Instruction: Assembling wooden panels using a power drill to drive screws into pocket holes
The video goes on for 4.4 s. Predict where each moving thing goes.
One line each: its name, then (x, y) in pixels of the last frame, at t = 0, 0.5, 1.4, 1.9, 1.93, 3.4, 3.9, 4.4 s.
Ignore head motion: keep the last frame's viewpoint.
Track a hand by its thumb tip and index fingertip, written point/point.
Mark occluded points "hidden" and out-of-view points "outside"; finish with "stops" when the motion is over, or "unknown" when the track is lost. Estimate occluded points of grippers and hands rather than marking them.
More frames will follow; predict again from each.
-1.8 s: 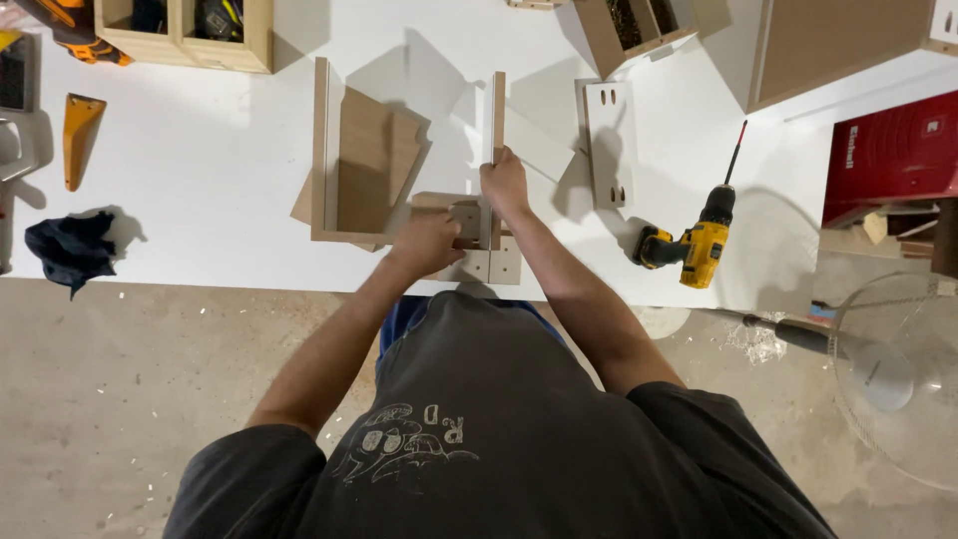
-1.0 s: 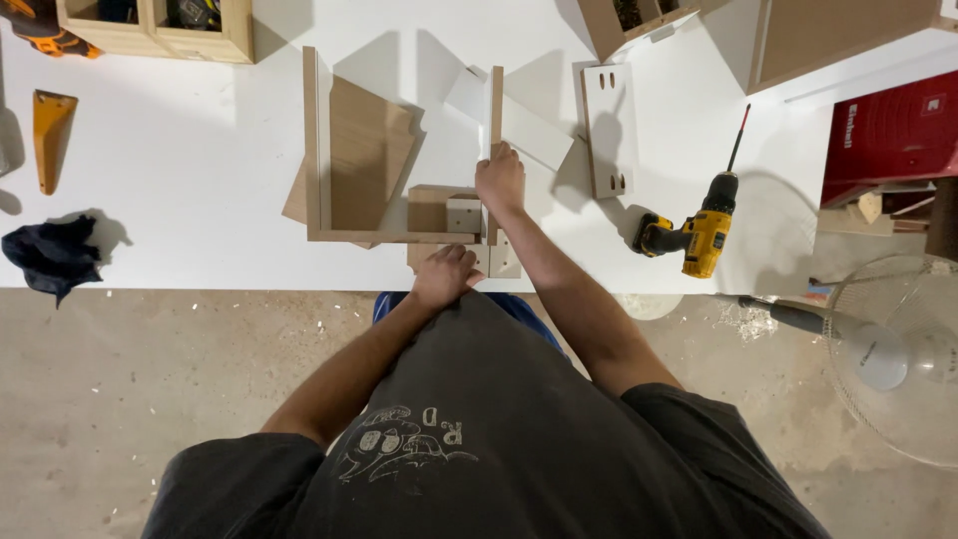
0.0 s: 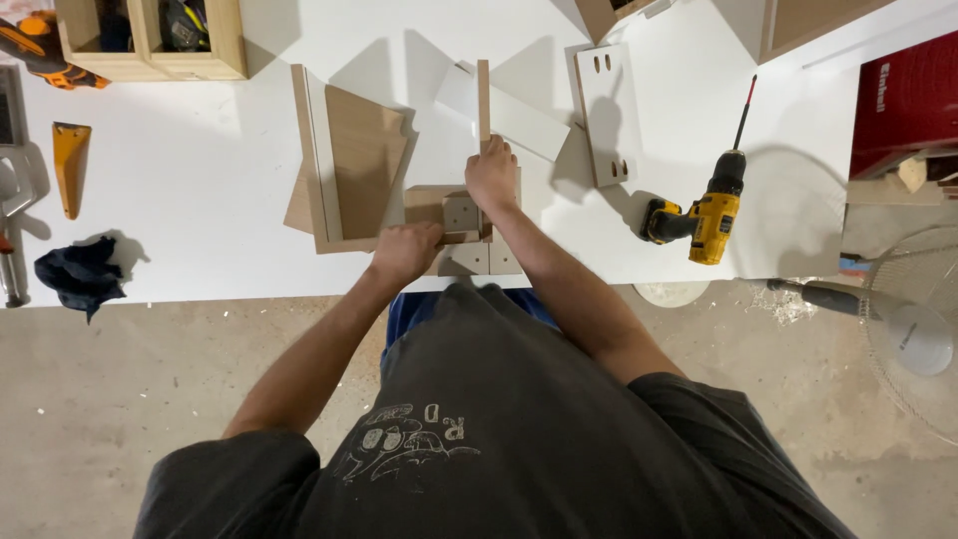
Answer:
yellow and black cordless drill: (714, 219) (714, 219) (714, 219) (714, 219) (714, 219) (714, 219) (711, 223) (597, 322)
wooden drawer frame assembly: (374, 243) (375, 236) (376, 240) (378, 241) (379, 243) (395, 241) stops
left hand: (435, 244)/(431, 241) (436, 244)/(432, 242) (446, 242)/(442, 240) (471, 248)/(458, 239) (472, 248)/(460, 239) (565, 210)/(551, 207) (536, 220)/(525, 217) (456, 179)/(454, 177)
right hand: (480, 161)/(489, 143) (479, 159)/(489, 141) (476, 163)/(486, 149) (494, 203)/(502, 198) (491, 211)/(501, 203) (552, 227)/(558, 212) (655, 232)/(708, 235) (585, 299)/(591, 308)

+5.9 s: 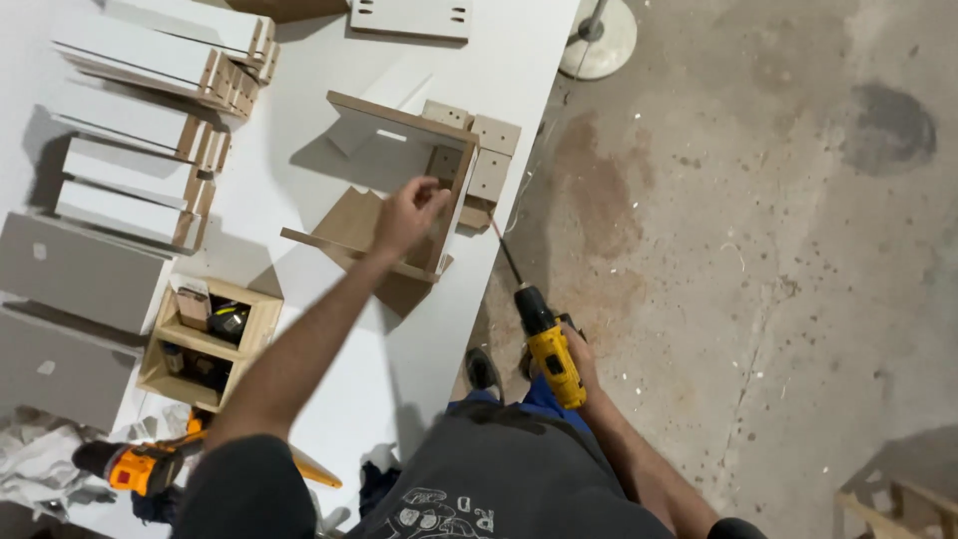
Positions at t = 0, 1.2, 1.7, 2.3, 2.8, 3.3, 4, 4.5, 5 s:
yellow and black cordless drill: (549, 352) (491, 288) (480, 278) (476, 278) (474, 281) (473, 282) (472, 275) stops
left hand: (449, 195)/(437, 186) (465, 185)/(452, 146) (463, 184)/(452, 146) (465, 184)/(453, 146) (464, 186)/(452, 148) (463, 185)/(452, 147) (464, 186)/(456, 146) (464, 185)/(458, 146) (462, 187)/(449, 148)
right hand: (537, 354)/(552, 322) (504, 291)/(495, 269) (498, 286)/(490, 264) (494, 286)/(487, 264) (492, 287)/(484, 268) (491, 288)/(483, 269) (491, 278)/(483, 263) (480, 284)/(478, 274) (483, 284)/(480, 282)

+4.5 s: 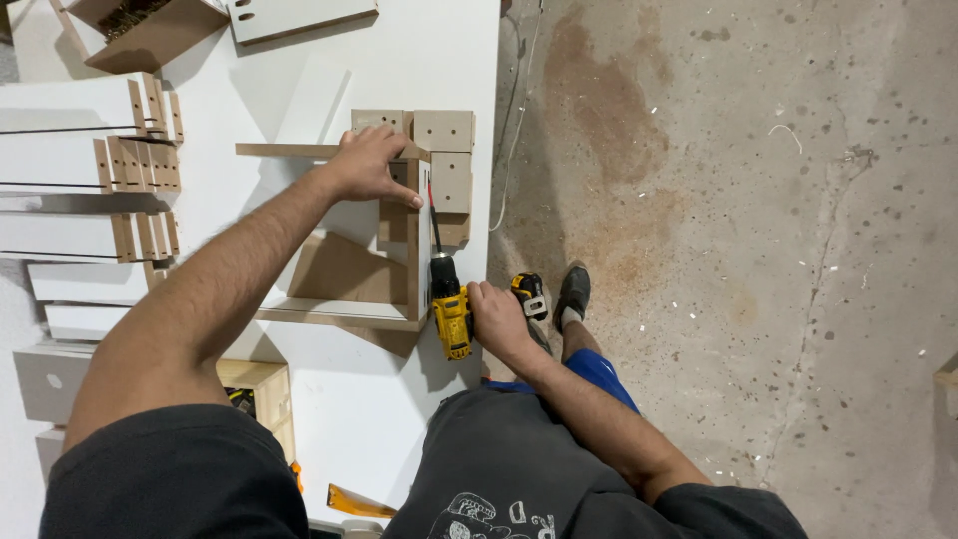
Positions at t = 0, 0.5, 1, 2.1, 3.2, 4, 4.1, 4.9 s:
yellow and black cordless drill: (451, 314) (453, 314) (453, 311) (454, 303) (472, 301) (455, 304) (454, 305) (470, 306)
right hand: (478, 301)/(472, 292) (480, 301)/(476, 301) (479, 295)/(476, 299) (482, 293)/(477, 279) (503, 289)/(493, 275) (479, 289)/(481, 293) (479, 291)/(482, 297) (496, 299)/(497, 299)

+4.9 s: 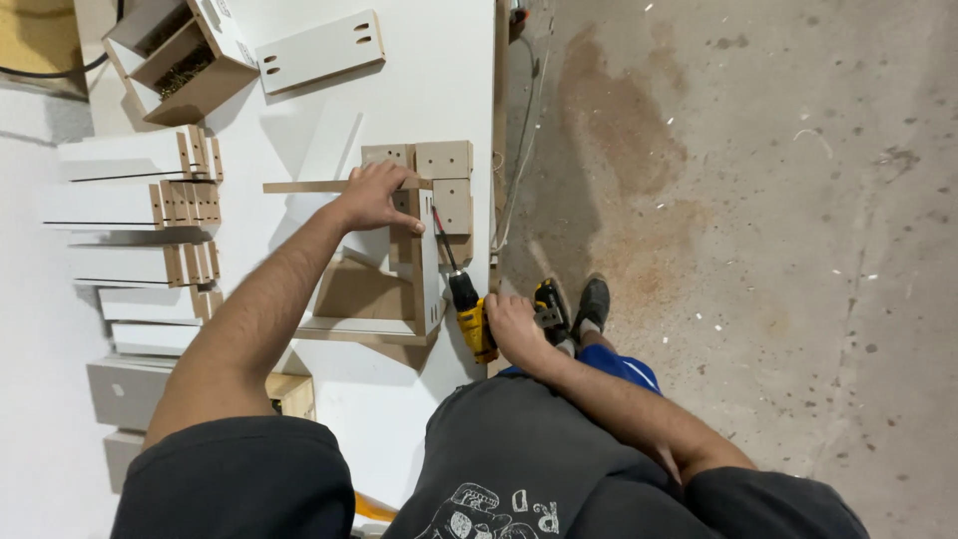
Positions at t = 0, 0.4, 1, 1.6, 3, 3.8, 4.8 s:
yellow and black cordless drill: (473, 320) (516, 332) (595, 268) (617, 243) (459, 51) (471, 73) (577, 293)
wooden drawer frame assembly: (424, 277) (426, 277) (415, 247) (411, 268) (391, 270) (412, 279) (398, 284)
left hand: (425, 233)/(418, 179) (430, 233)/(416, 181) (432, 236)/(403, 223) (430, 196)/(417, 217) (359, 300)/(355, 305) (352, 297)/(353, 300) (547, 246)/(548, 249)
right hand: (498, 314)/(499, 314) (541, 349)/(529, 319) (594, 274)/(596, 247) (612, 247)/(612, 224) (448, 67)/(445, 48) (450, 86)/(465, 114) (558, 286)/(559, 260)

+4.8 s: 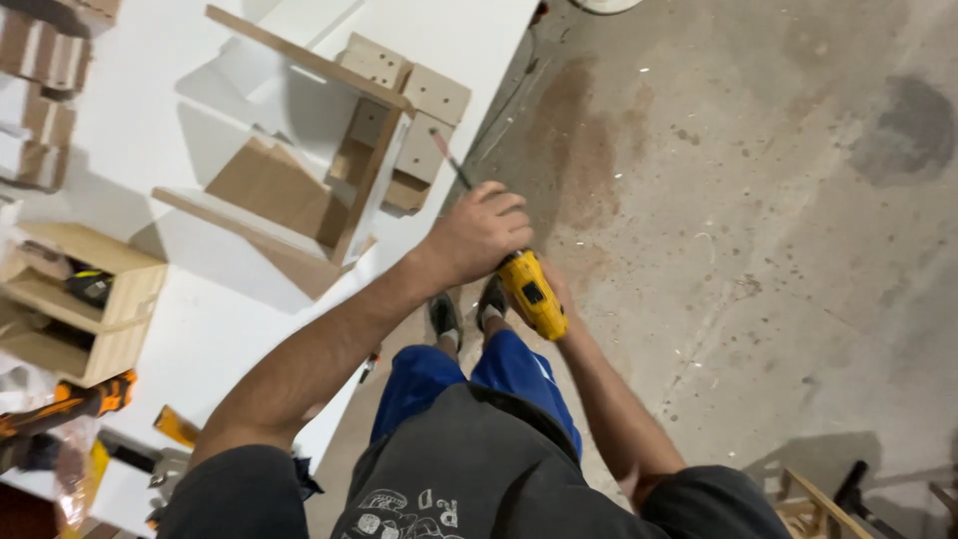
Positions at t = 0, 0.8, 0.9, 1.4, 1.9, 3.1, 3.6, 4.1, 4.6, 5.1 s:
yellow and black cordless drill: (528, 287) (403, 279) (398, 278) (388, 271) stops
left hand: (528, 233)/(526, 235) (402, 142)/(407, 102) stops
right hand: (510, 275)/(518, 251) (432, 280)/(429, 258) (429, 280)/(425, 258) (417, 272)/(417, 252) stops

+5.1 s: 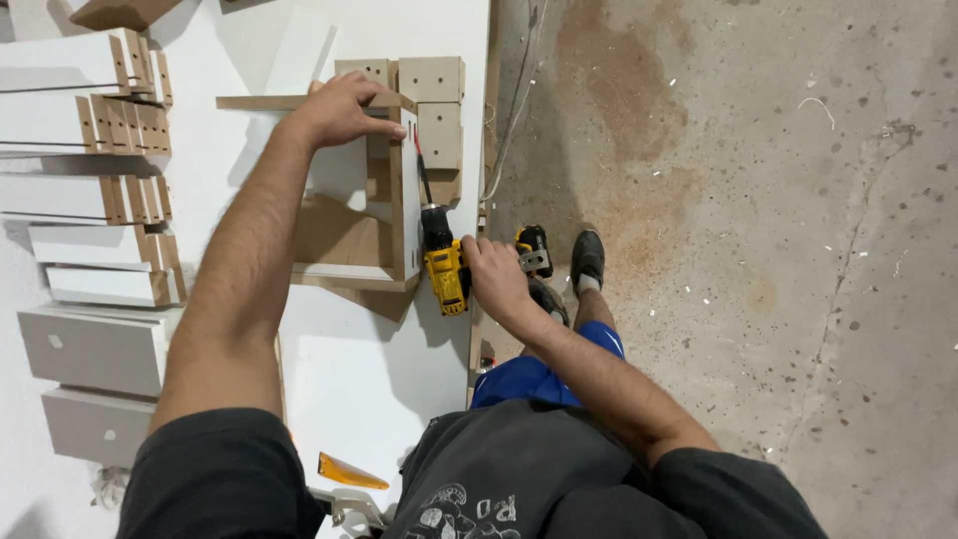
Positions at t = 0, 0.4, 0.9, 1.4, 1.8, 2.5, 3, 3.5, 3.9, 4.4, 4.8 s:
yellow and black cordless drill: (445, 269) (482, 291) (581, 186) outside outside outside outside (510, 99) (534, 254) (511, 329) (475, 320)
wooden drawer frame assembly: (404, 210) (412, 211) (417, 210) (427, 219) stops
small screw: hidden hidden hidden hidden hidden hidden hidden (270, 87) (303, 189) (390, 182) (426, 170)
left hand: (406, 131)/(395, 101) (416, 139)/(400, 105) (425, 130)/(410, 90) (324, 29)/(312, 27) outside outside outside (253, 87)/(255, 88) (284, 181)/(285, 177) (382, 175)/(372, 164) (426, 162)/(420, 158)
right hand: (476, 264)/(467, 245) (515, 289)/(498, 262) (569, 215)/(563, 197) outside outside outside outside (527, 115)/(525, 95) (493, 258)/(488, 232) (508, 330)/(497, 297) (502, 302)/(491, 301)

